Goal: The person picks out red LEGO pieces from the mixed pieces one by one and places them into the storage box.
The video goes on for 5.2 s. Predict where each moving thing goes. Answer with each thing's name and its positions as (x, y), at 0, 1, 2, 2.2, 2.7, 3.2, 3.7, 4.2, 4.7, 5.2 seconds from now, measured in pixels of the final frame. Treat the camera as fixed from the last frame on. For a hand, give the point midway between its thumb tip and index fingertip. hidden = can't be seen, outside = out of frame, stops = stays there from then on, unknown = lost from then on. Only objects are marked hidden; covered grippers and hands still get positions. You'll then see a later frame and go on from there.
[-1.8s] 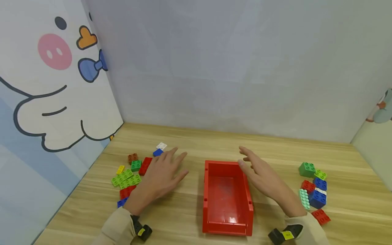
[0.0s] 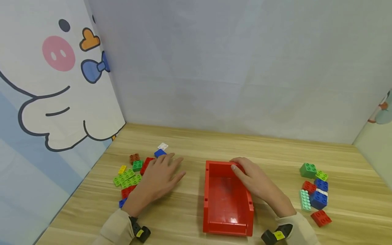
long red LEGO brick: (147, 165) (147, 165) hidden hidden hidden hidden hidden (157, 163) stops
left hand: (182, 163) (173, 161) (159, 158) (157, 159) (156, 160) (156, 159) (157, 158) (157, 159) (160, 156) (161, 157)

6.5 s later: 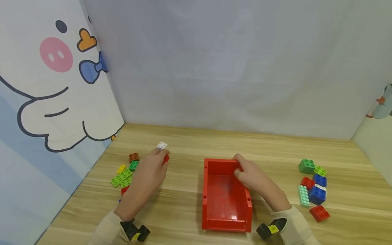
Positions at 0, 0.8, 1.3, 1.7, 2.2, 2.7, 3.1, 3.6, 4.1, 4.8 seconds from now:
long red LEGO brick: (166, 159) (176, 159) (180, 160) (189, 164) (199, 169) hidden hidden hidden hidden hidden
left hand: (168, 155) (177, 156) (182, 157) (190, 161) (199, 166) (210, 174) (217, 181) (225, 189) (229, 191) (236, 197)

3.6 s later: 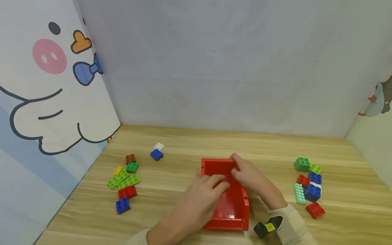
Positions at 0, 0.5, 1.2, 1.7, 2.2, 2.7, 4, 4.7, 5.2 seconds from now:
left hand: (221, 189) (226, 191) (233, 196) (233, 199) (231, 202) (230, 203) (224, 205) (225, 205) (223, 201)

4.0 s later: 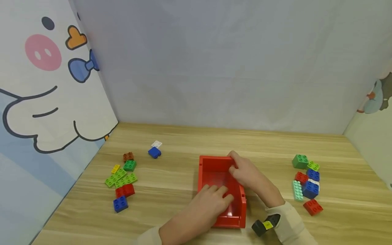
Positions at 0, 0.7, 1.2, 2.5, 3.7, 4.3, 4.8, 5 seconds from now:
left hand: (222, 203) (223, 203) (221, 199) (223, 197) (216, 187) (210, 187) (207, 187) (207, 186)

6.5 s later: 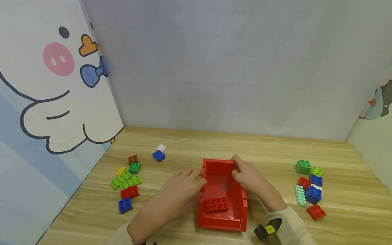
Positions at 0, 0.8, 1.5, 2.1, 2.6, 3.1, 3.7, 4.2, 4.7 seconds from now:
red LEGO block: (130, 193) (130, 193) (130, 193) (130, 193) (130, 193) (130, 193) (130, 193) (137, 192) (138, 190)
left hand: (201, 187) (190, 185) (178, 187) (168, 187) (159, 188) (151, 188) (144, 189) stops

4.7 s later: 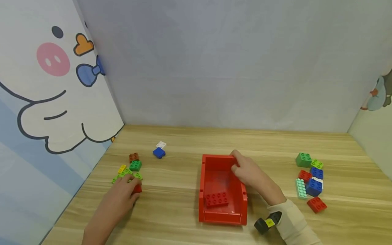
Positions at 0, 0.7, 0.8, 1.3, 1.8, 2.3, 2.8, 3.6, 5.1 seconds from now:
red LEGO block: (137, 189) (138, 187) (138, 187) (138, 183) (142, 182) (149, 182) (153, 183) (160, 181) (193, 179)
left hand: (142, 187) (140, 184) (141, 183) (142, 179) (146, 177) (151, 175) (154, 173) (160, 171) (191, 171)

